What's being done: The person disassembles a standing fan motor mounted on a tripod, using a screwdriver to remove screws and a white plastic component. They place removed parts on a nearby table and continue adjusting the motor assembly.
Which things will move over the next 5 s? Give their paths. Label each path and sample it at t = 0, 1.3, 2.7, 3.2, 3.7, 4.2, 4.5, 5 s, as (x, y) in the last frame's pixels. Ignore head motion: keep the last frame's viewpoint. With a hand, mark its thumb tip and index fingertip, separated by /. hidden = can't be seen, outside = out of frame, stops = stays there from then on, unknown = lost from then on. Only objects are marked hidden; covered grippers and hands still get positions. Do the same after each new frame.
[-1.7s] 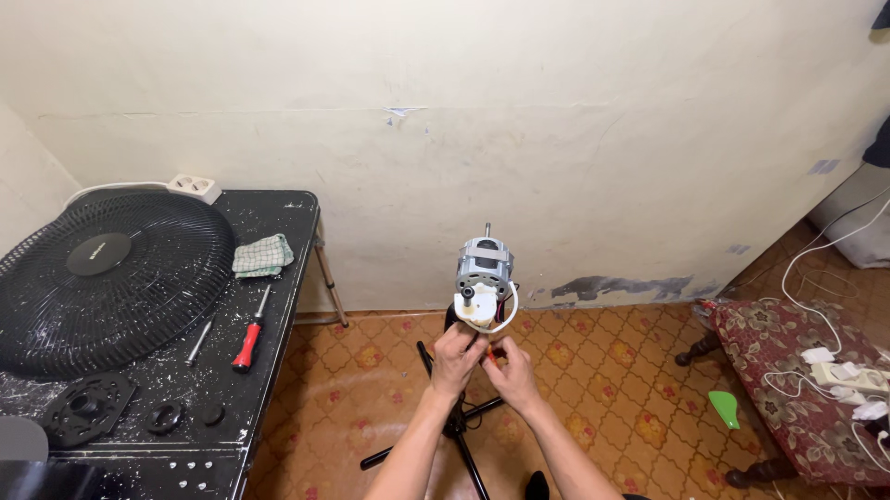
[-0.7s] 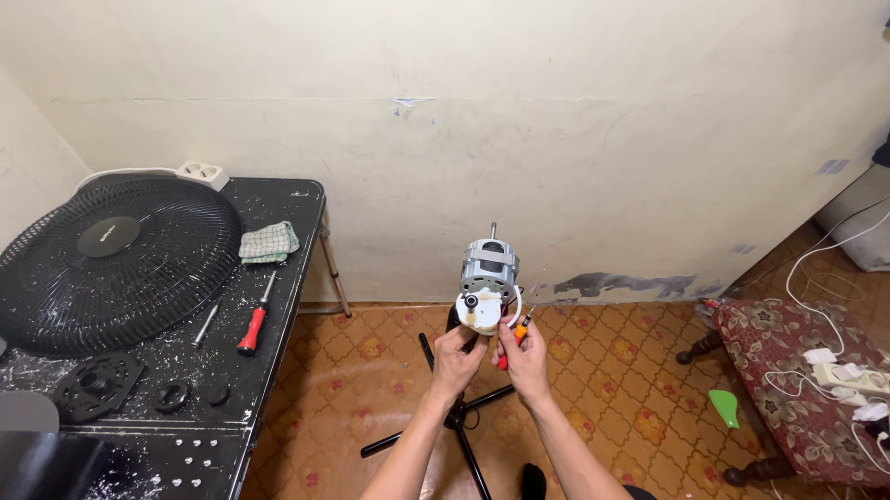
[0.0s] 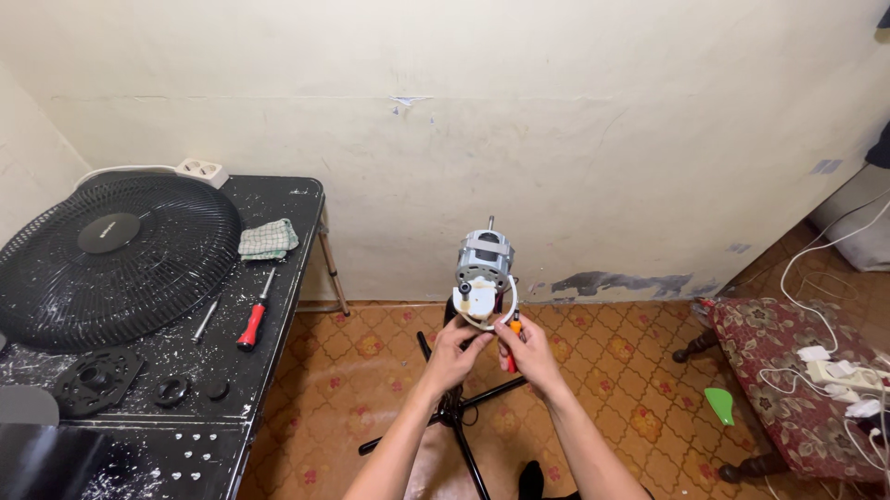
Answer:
orange-handled screwdriver: (513, 336) (493, 372) (385, 380) (376, 368) (334, 356) (314, 380) (320, 379) (343, 387)
small silver screw: hidden (456, 358) (334, 393) (318, 369) (297, 364) hidden hidden hidden
white plastic gearbox with black knob: (474, 299) (468, 320) stops
silver fan motor on black stand: (484, 257) (480, 277) stops
left hand: (488, 338)/(490, 327) (449, 363)/(453, 359) (263, 377)/(323, 317) (241, 355)/(307, 293) (267, 347)/(300, 326) (284, 402)/(287, 383) (175, 418)/(185, 403) (156, 453)/(153, 445)
right hand: (499, 325)/(495, 330) (472, 368)/(467, 356) (359, 386)/(352, 375) (346, 374)/(342, 355) (311, 364)/(301, 352) (292, 397)/(277, 384) (296, 390)/(286, 386) (321, 399)/(312, 398)

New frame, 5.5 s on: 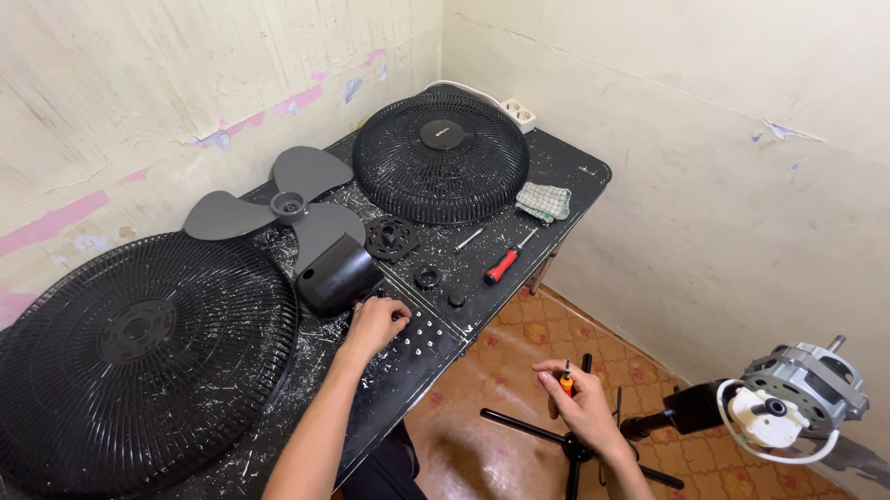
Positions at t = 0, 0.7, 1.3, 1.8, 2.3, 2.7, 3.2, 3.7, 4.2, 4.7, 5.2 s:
orange-handled screwdriver: (566, 382) (570, 385) (569, 388) (560, 386) (561, 382) (565, 381) (571, 385) (577, 391) (633, 435) outside (759, 498)
left hand: (406, 321)/(406, 316) (405, 321)/(405, 316) (402, 313)/(402, 304) (395, 336)/(394, 325) (395, 334)/(395, 326) (394, 326)/(392, 310) (420, 318)/(413, 306) (415, 312)/(408, 304) (532, 302)/(529, 282) (696, 417)/(692, 367) (758, 496)/(767, 441)
right hand: (543, 377)/(536, 370) (547, 380)/(540, 373) (547, 383)/(540, 375) (538, 381)/(530, 376) (539, 379)/(531, 373) (544, 379)/(537, 372) (551, 382)/(545, 376) (556, 390)/(550, 379) (615, 440)/(606, 423) outside/(793, 476) outside/(754, 489)

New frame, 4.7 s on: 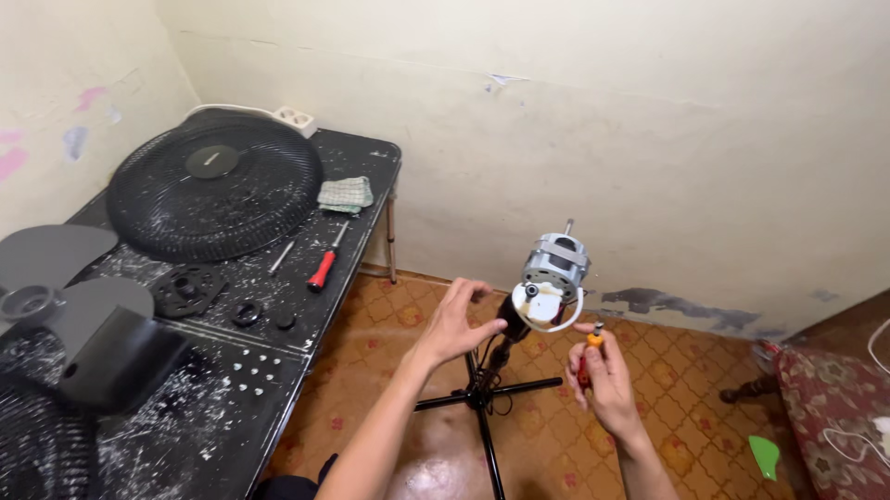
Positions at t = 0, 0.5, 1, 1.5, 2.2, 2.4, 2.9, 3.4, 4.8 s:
orange-handled screwdriver: (591, 349) (553, 362) (477, 336) (319, 269) (304, 252) (306, 252) (307, 246) (313, 258) (313, 258)
white plastic gearbox with black knob: (538, 300) (538, 300) (538, 300) (538, 300) (538, 300) (538, 300) (538, 300) (538, 300) (556, 260)
silver fan motor on black stand: (556, 262) (556, 262) (556, 262) (560, 263) (568, 275) (569, 276) (567, 276) (562, 268) (554, 233)
left hand: (503, 323)/(488, 287) (532, 362)/(521, 318) (470, 330)/(478, 317) (320, 262)/(313, 247) (307, 253)/(300, 248) (310, 254)/(302, 248) (304, 228)/(297, 224) (496, 311)/(494, 248) (566, 290)/(542, 206)
right hand: (590, 352)/(578, 333) (557, 371)/(554, 357) (526, 366)/(531, 347) (557, 321)/(567, 306) (530, 338)/(528, 324) (530, 335)/(528, 324) (535, 339)/(534, 326) (546, 333)/(557, 301) (527, 312)/(525, 289)

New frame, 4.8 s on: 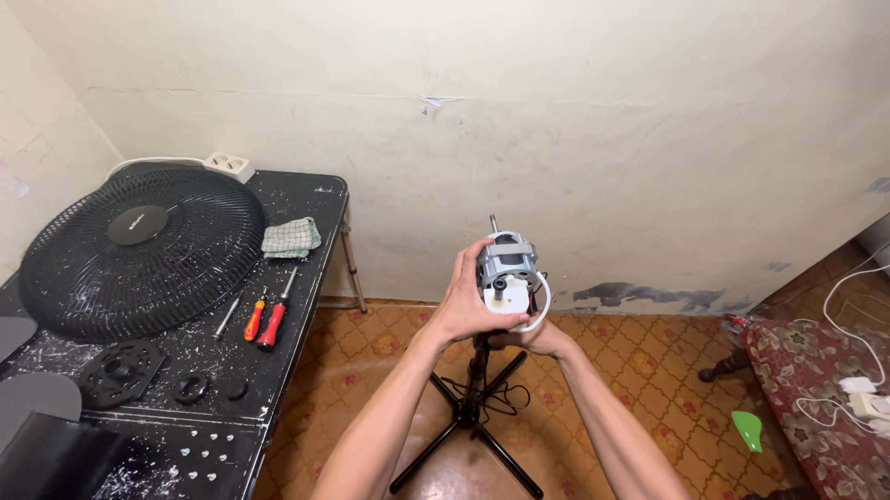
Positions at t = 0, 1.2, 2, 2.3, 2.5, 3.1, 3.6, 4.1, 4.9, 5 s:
left hand: (523, 321)/(487, 235) (503, 319)/(496, 234) (515, 319)/(502, 236) (517, 315)/(499, 233) (520, 317)/(499, 236) (527, 317)/(498, 238) (527, 319)/(495, 239) (522, 325)/(495, 239) (513, 322)/(501, 242) (511, 324)/(502, 243)
right hand: (492, 341)/(488, 317) (531, 313)/(529, 307) (521, 324)/(519, 312) (512, 319)/(521, 316) (513, 315)/(522, 314) (517, 313)/(524, 325) (509, 316)/(530, 327) (546, 318)/(559, 286) (547, 312)/(532, 308) (545, 311)/(532, 316)

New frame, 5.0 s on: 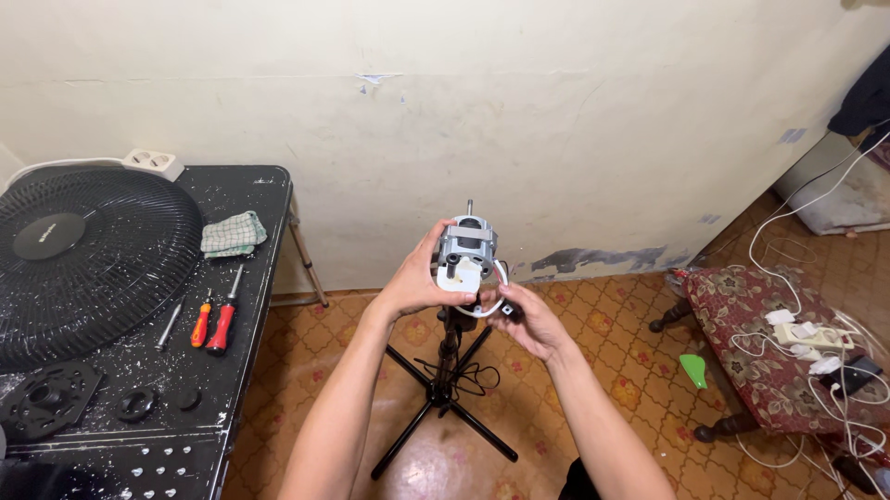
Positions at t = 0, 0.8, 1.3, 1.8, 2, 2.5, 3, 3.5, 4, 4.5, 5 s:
white plastic gearbox with black knob: (459, 275) (456, 280) (460, 283) (466, 282) (474, 280) (500, 269) (507, 260) (526, 267) (549, 284) (543, 300) (543, 308)
left hand: (470, 300)/(455, 220) (466, 304)/(452, 221) (472, 306)/(450, 222) (484, 305)/(445, 226) (494, 299)/(446, 226) (485, 284)/(437, 230) (487, 288)/(473, 216) (490, 286)/(502, 229) (491, 281)/(504, 233) (488, 284)/(492, 228) (483, 284)/(486, 229)
right hand: (503, 284)/(490, 290) (531, 293)/(507, 290) (518, 271)/(510, 257) (528, 249)/(528, 241) (497, 309)/(512, 281) (483, 287)/(508, 255) (492, 280)/(506, 243) (514, 286)/(521, 252) (572, 293)/(540, 273) (580, 298)/(534, 286) (577, 304)/(529, 291)

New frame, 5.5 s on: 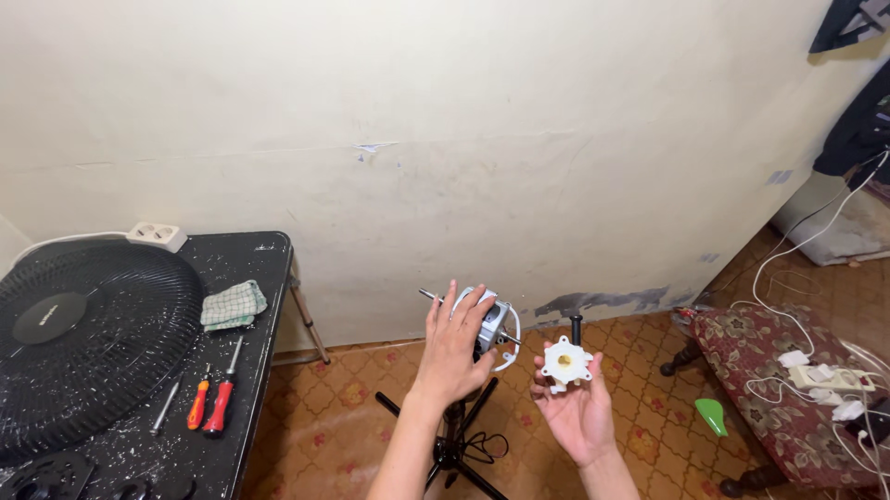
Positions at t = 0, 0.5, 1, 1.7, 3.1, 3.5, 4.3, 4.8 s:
white plastic gearbox with black knob: (566, 362) (547, 356) (552, 354) (538, 348) (417, 376) (369, 390) (275, 421) (235, 467)
left hand: (489, 353)/(490, 298) (490, 350)/(489, 295) (490, 354)/(485, 297) (501, 374)/(495, 332) (409, 416)/(395, 383) (363, 433)/(343, 401) (280, 463)/(235, 452) (259, 482)/(197, 478)
right hand: (600, 354)/(550, 345) (576, 345)/(529, 333) (583, 341)/(537, 333) (577, 346)/(539, 326) (437, 394)/(434, 368) (390, 408)/(386, 384) (321, 413)/(309, 378) (258, 470)/(246, 418)

